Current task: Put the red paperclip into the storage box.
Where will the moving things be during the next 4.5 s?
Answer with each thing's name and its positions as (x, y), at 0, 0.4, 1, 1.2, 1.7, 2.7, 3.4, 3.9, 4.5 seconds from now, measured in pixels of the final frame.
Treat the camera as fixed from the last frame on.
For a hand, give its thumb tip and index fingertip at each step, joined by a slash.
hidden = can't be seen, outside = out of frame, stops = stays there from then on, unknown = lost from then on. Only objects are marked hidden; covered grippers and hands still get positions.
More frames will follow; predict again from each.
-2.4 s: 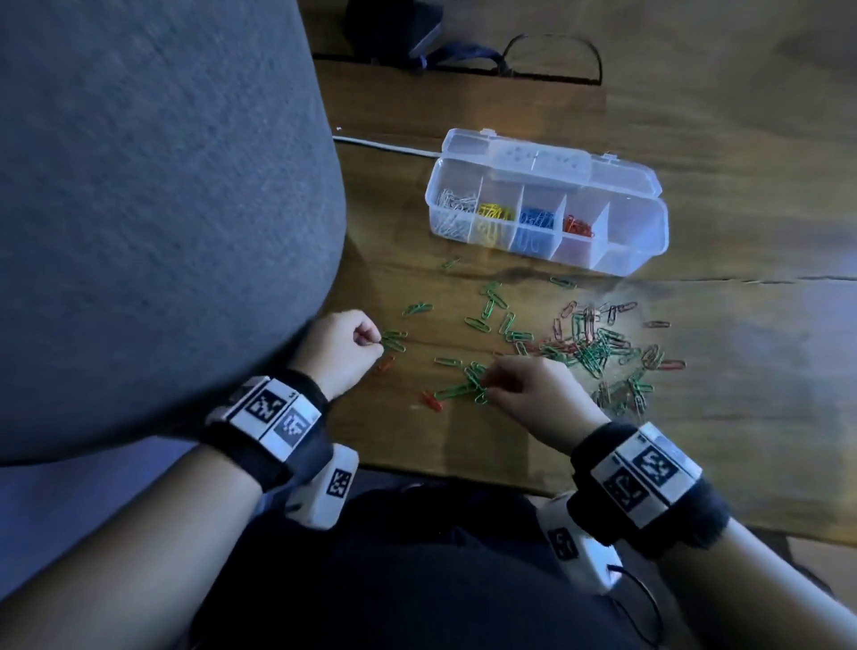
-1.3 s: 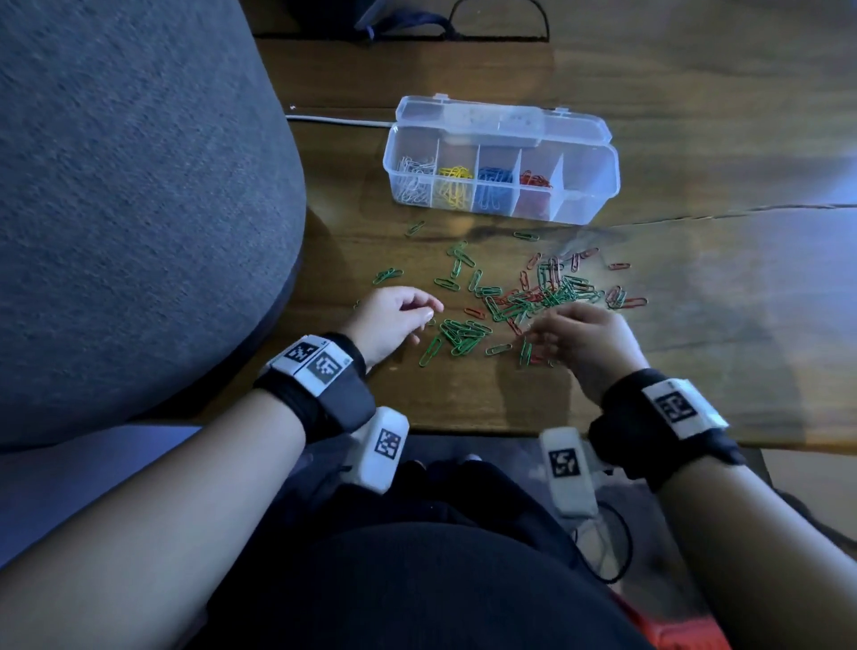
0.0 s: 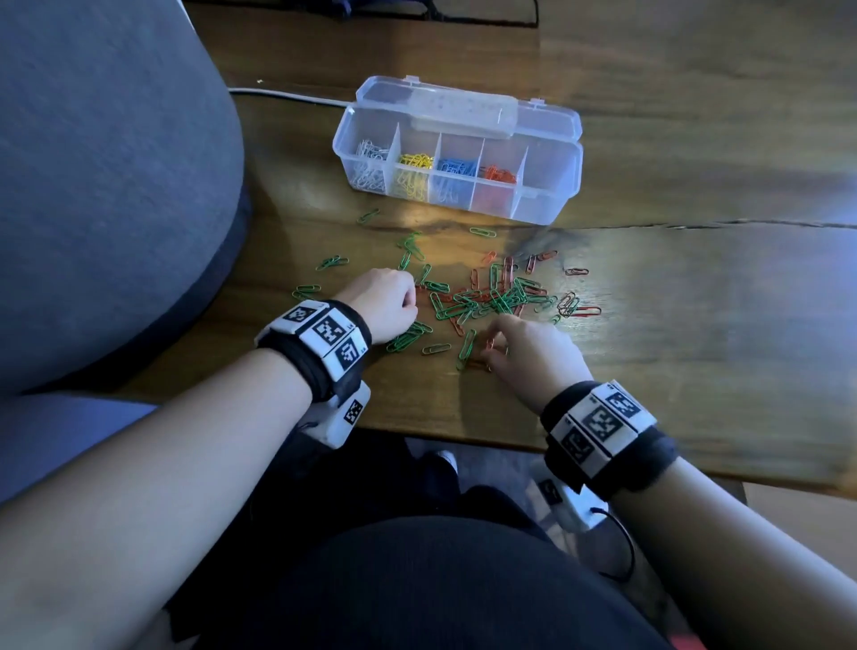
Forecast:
bunch of red paperclips: hidden hidden hidden hidden hidden hidden hidden (476, 151) (498, 173)
left hand: (413, 297)/(407, 309) (424, 295)/(419, 295) (421, 286)/(423, 276) (415, 279)/(411, 272) (412, 283)/(413, 286) (478, 251)/(470, 255) (465, 252)/(456, 260) (478, 121)/(490, 125) (510, 102)/(512, 124)
right hand: (486, 345)/(489, 334) (530, 310)/(549, 308) (504, 272)/(510, 257) (511, 273)/(515, 273) (510, 245)/(515, 244) (583, 267)/(591, 270) (541, 271)/(549, 279) (591, 141)/(573, 149) (580, 128)/(566, 151)

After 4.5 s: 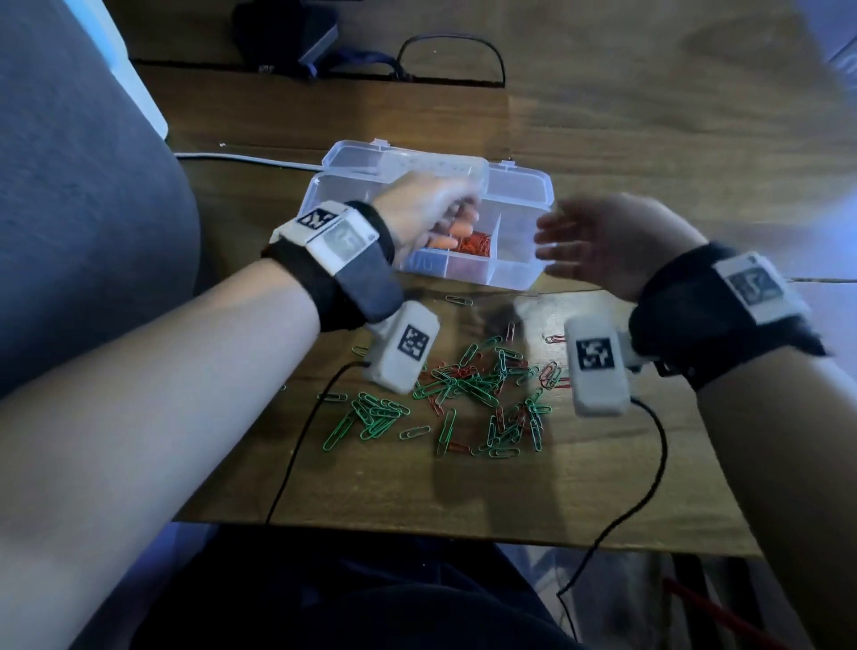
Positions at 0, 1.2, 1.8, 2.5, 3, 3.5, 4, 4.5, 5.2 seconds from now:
left hand: (479, 182)/(482, 201) (467, 354)/(462, 357) (413, 332)/(424, 338) (408, 382)/(414, 386) (427, 354)/(422, 364) (409, 337)/(415, 337) (398, 342)/(407, 353) (414, 378)/(412, 384) (389, 284)/(403, 291)
right hand: (552, 206)/(539, 228) (592, 342)/(587, 337) (553, 351)/(556, 363) (479, 362)/(482, 363) (481, 365)/(487, 364) (479, 352)/(482, 351) (525, 347)/(529, 352) (462, 441)/(458, 437) (495, 359)/(503, 367)

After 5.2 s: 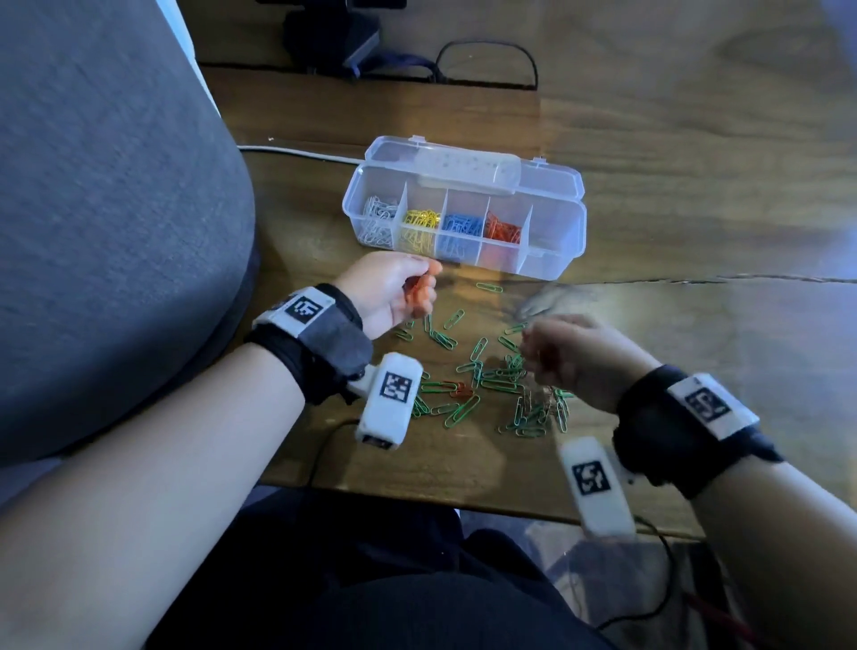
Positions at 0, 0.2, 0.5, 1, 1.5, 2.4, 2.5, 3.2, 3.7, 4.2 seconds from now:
bunch of red paperclips: (415, 288) (455, 240) (503, 231) stops
left hand: (427, 266)/(441, 272) (473, 206)/(481, 220) (508, 132)/(508, 194) (463, 252)/(476, 263) (464, 388)/(454, 383) (462, 382)/(455, 379) (463, 383)/(459, 382) (469, 393)/(467, 392) (445, 342)/(461, 356) (472, 362)/(464, 372)
right hand: (525, 339)/(535, 345) (555, 259)/(563, 252) (541, 163)/(522, 196) (541, 272)/(531, 277) (536, 379)/(524, 374) (533, 364)/(534, 365) (535, 364)/(538, 375) (530, 363)/(537, 370) (547, 372)/(543, 356) (625, 369)/(622, 365)

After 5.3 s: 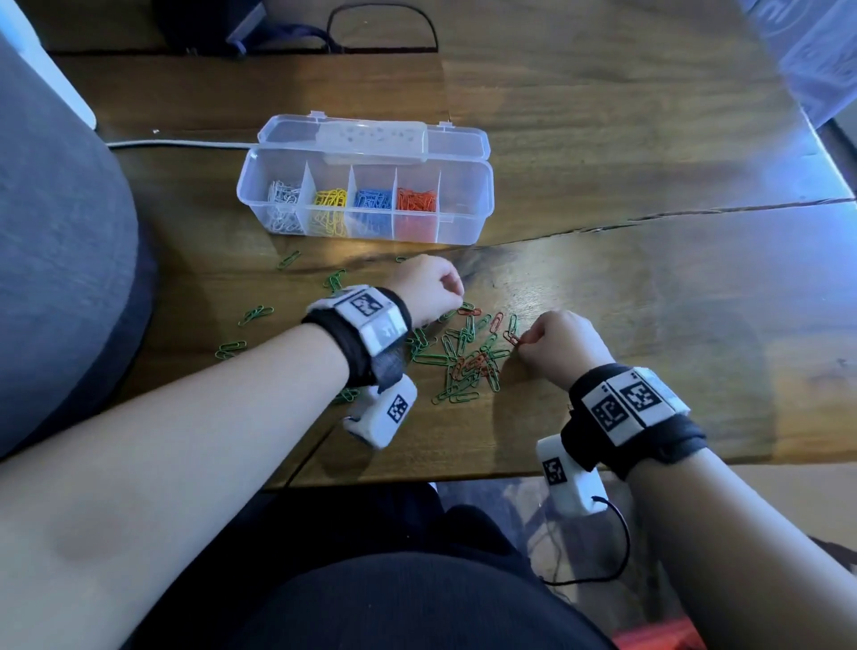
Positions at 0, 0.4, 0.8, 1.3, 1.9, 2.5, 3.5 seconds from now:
left hand: (459, 293)/(462, 297) (449, 287)/(461, 281) (463, 308)/(465, 311) (431, 308)/(459, 310) (467, 349)/(451, 360) (436, 348)/(432, 357) (418, 113)/(426, 157)
right hand: (528, 342)/(525, 346) (543, 324)/(548, 328) (567, 294)/(577, 289) (499, 321)/(495, 316) (538, 326)/(550, 324) (513, 370)/(525, 378) (456, 119)/(448, 162)

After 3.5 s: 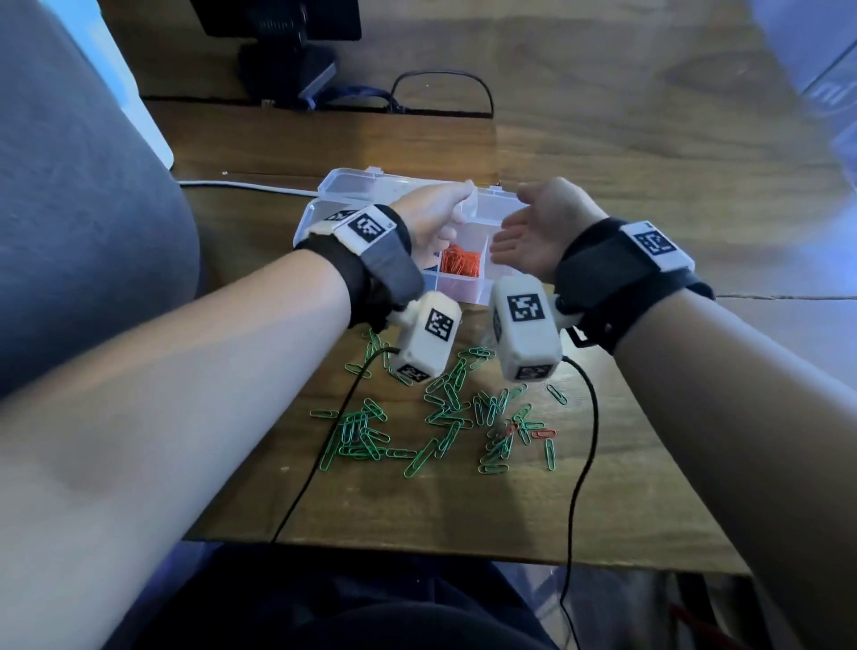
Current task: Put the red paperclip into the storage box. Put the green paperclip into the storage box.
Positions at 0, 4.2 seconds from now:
left hand: (476, 187)/(477, 225) (224, 498)/(219, 501)
right hand: (512, 195)/(498, 229) (562, 367)/(568, 350)

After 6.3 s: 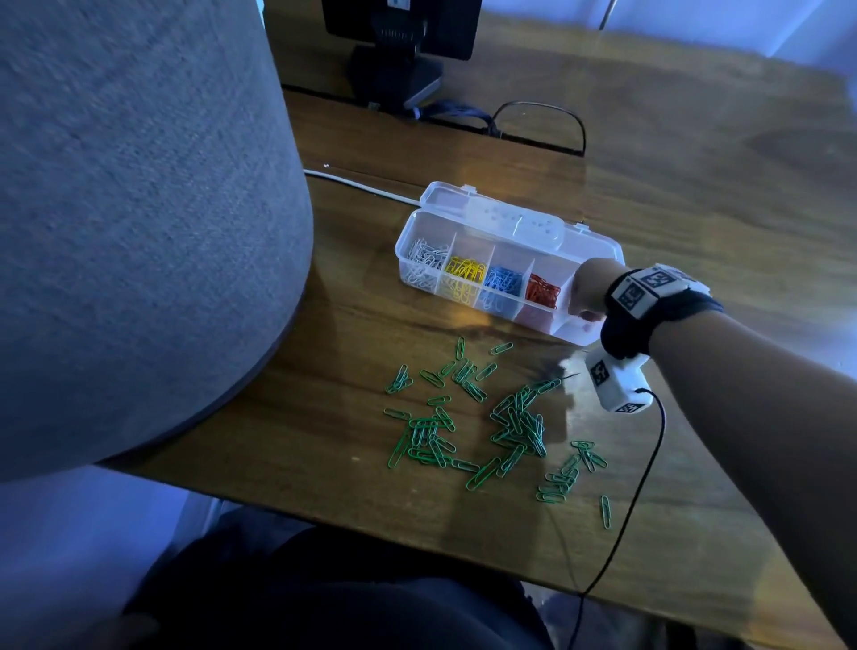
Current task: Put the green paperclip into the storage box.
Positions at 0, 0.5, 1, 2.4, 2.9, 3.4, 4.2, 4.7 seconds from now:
bunch of green paperclips: hidden hidden hidden (481, 422) (478, 417) (501, 403) (610, 336) (584, 309)
bunch of green paperclips: hidden hidden hidden (453, 394) (457, 401) (467, 387) (481, 372) (471, 367)

